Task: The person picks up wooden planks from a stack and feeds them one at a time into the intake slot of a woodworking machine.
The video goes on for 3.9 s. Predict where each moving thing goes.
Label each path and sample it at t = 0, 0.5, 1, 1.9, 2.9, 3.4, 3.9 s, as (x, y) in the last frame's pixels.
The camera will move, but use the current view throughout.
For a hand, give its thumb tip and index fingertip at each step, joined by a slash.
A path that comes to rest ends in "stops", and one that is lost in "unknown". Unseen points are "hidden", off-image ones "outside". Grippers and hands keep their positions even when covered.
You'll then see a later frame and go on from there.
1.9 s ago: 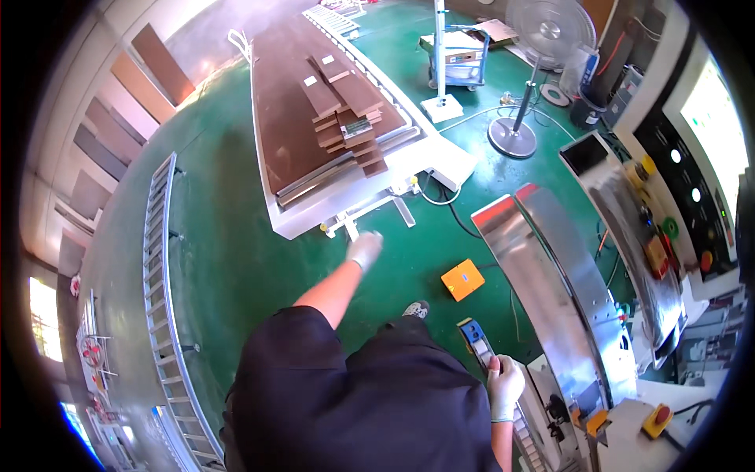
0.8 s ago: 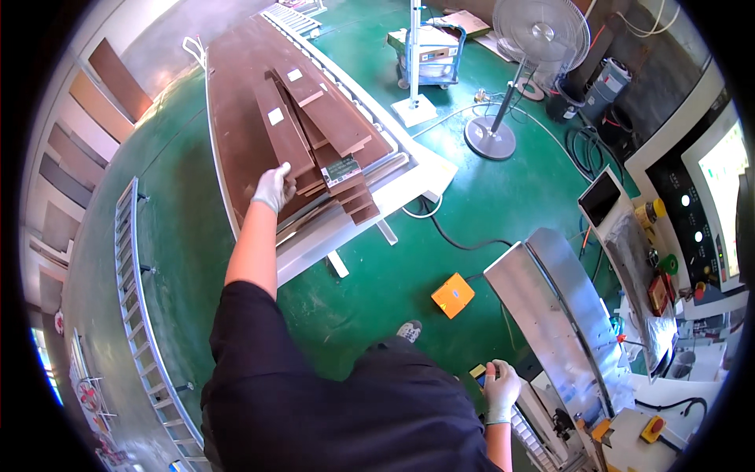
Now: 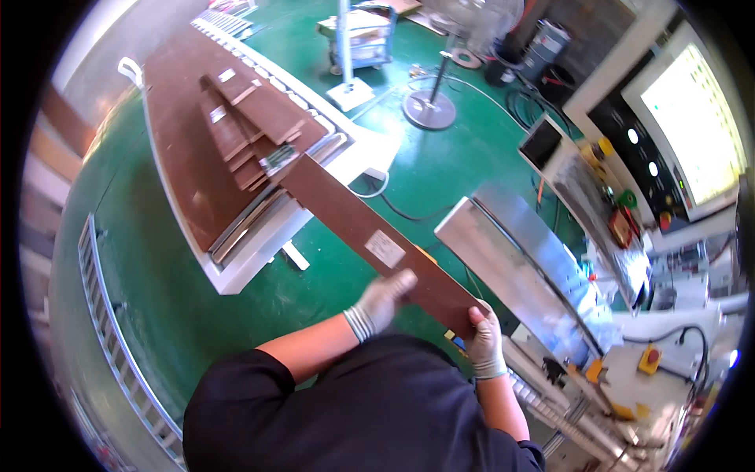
brown wooden plank with white label: (380, 245) (523, 352) (549, 368) (594, 418) (610, 443) (610, 443) hidden
left hand: (409, 273)/(418, 267) (521, 299)/(520, 301) (533, 347)/(525, 355) (574, 383)/(561, 385) (536, 355)/(530, 358) (438, 287)/(438, 286) (238, 190)/(240, 197)
right hand: (471, 311)/(463, 301) (465, 423)/(458, 421) (479, 426)/(464, 432) (528, 449)/(519, 452) (548, 452)/(547, 444) (509, 372)/(515, 365) (486, 338)/(487, 343)

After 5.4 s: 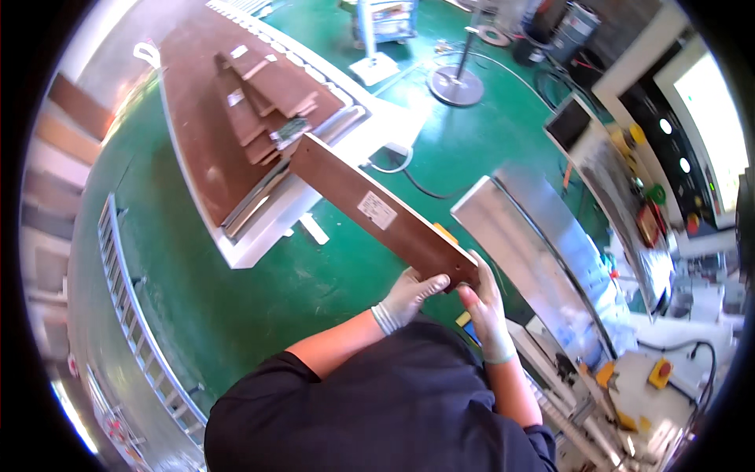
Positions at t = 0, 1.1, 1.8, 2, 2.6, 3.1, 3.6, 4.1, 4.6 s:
brown wooden plank with white label: (380, 212) (582, 382) (601, 421) (603, 429) (598, 442) (614, 459) (614, 459) hidden hidden
left hand: (440, 277)/(444, 261) (557, 355)/(547, 362) (582, 379)/(569, 385) (586, 387)/(575, 390) (580, 406)/(573, 403) (523, 363)/(524, 354) (511, 369)/(514, 357) (345, 201)/(349, 200) (245, 131)/(249, 144)
right hand: (466, 289)/(472, 258) (506, 417)/(496, 414) (536, 436)/(530, 432) (541, 442)/(540, 438) (558, 455)/(558, 451) (576, 418)/(578, 417) (575, 384)/(575, 384) (530, 367)/(530, 366) (536, 366)/(535, 370)

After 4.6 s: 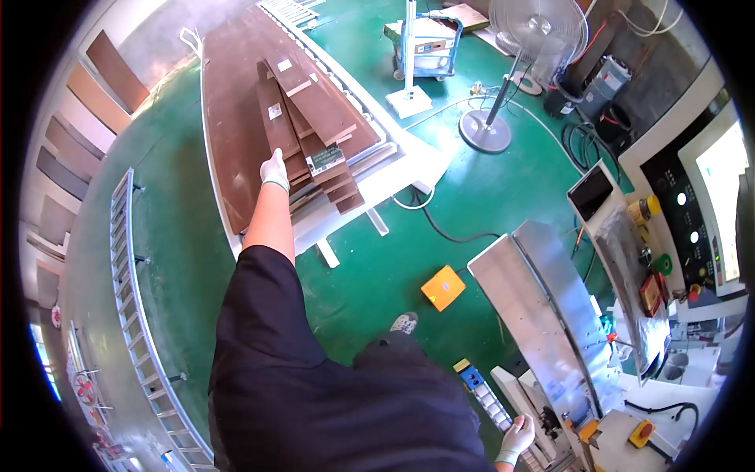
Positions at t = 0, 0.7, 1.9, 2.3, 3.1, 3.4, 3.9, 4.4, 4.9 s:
brown wooden plank with white label: (278, 120) (285, 196) (523, 389) (543, 419) (560, 467) outside outside hidden hidden
left hand: (277, 147)/(278, 160) (315, 240)/(323, 240) (504, 326)/(509, 328) (541, 402)/(529, 405) (566, 439)/(554, 438) (572, 451)/(561, 452) (550, 409)/(546, 411) (458, 288)/(463, 287) (282, 188)/(286, 192)
right hand: (523, 415)/(521, 418) (515, 380)/(513, 380) (500, 446)/(494, 430) (497, 455)/(496, 444) outside outside outside (526, 398)/(531, 388) (511, 323)/(509, 317)

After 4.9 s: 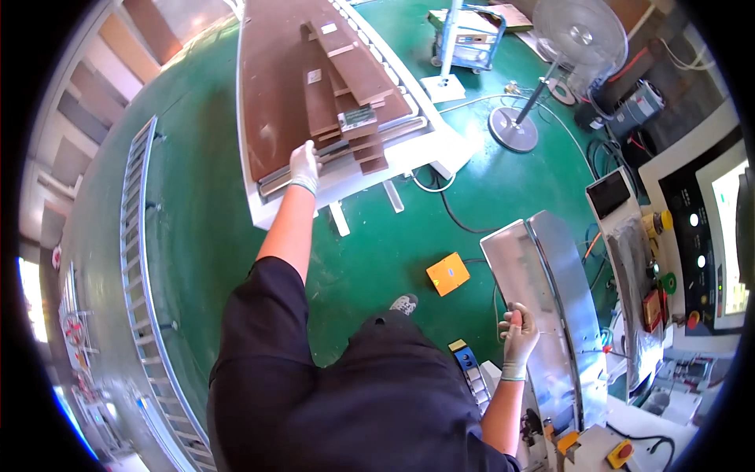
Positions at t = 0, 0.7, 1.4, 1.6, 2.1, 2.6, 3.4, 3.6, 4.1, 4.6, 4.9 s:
brown wooden plank with white label: (319, 93) (312, 109) (433, 202) (504, 283) (507, 417) (512, 432) outside outside outside hidden hidden
left hand: (310, 142)/(313, 147) (313, 170)/(314, 173) (452, 315)/(460, 300) (489, 277)/(494, 276) (521, 395)/(519, 396) (533, 413)/(523, 419) (545, 456)/(536, 454) (548, 464)/(539, 464) (507, 418)/(503, 411) (476, 292)/(471, 286) (362, 243)/(365, 248)
right hand: (514, 312)/(513, 305) (509, 324)/(510, 316) (472, 307)/(462, 290) (500, 379)/(492, 363) (448, 466)/(445, 449) (450, 471)/(457, 458) outside outside outside (507, 419)/(511, 416) (509, 410)/(507, 412)

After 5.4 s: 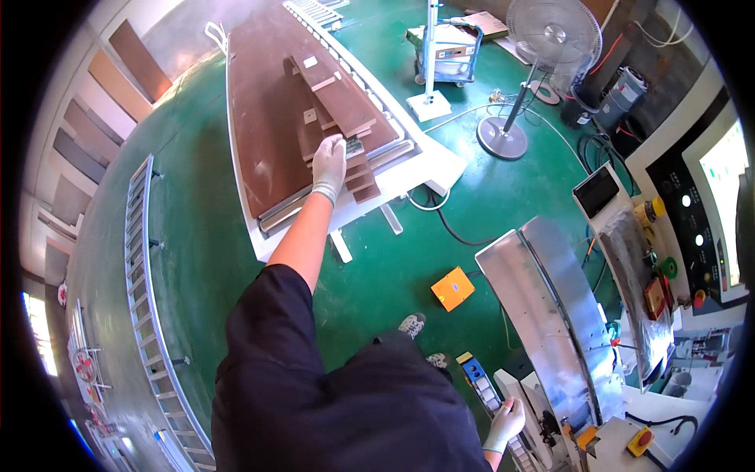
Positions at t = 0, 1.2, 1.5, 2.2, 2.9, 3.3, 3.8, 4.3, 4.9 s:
short brown wooden plank with white label: (315, 71) (316, 76) (322, 103) (533, 326) (567, 417) (576, 439) (566, 471) hidden hidden
long brown wooden plank with white label: (341, 104) (341, 104) (341, 104) (341, 104) hidden hidden hidden hidden (328, 93)
left hand: (339, 142)/(341, 139) (315, 97)/(311, 106) (326, 142)/(331, 152) (461, 326)/(475, 323) (506, 302)/(531, 292) (480, 302)/(520, 292) (486, 302)/(524, 295) (502, 314)/(539, 304) (366, 133)/(365, 136)
right hand: (512, 397)/(507, 405) (500, 363)/(506, 364) (455, 265)/(459, 258) (474, 366)/(510, 369) (515, 430)/(528, 437) (529, 454)/(539, 459) outside outside (532, 416)/(533, 418)

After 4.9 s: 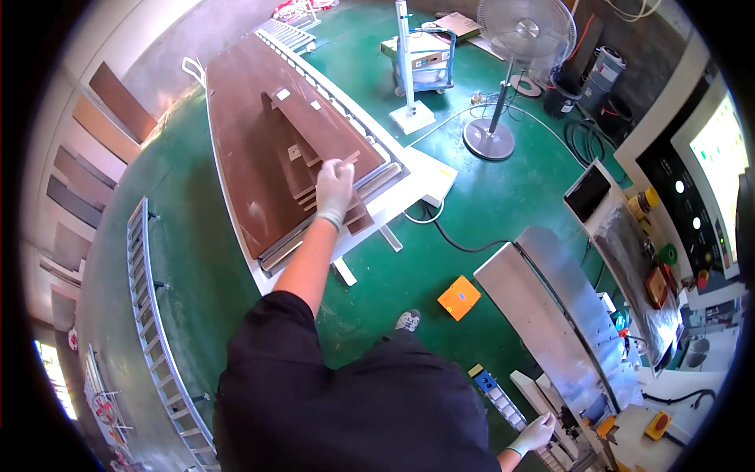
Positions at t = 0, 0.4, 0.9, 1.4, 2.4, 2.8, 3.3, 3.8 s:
long brown wooden plank with white label: (314, 127) (317, 123) (324, 145) (374, 219) (510, 443) (527, 452) (543, 444) (565, 454)
left hand: (356, 166)/(356, 169) (337, 159)/(350, 166) (391, 223)/(398, 238) (367, 208)/(386, 207) (549, 388)/(550, 391) (553, 417)/(549, 420) (552, 411)/(539, 416) (567, 432)/(555, 436)
right hand: (549, 416)/(550, 418) (544, 401)/(545, 405) (477, 292)/(466, 280) (505, 371)/(503, 362) outside outside outside outside

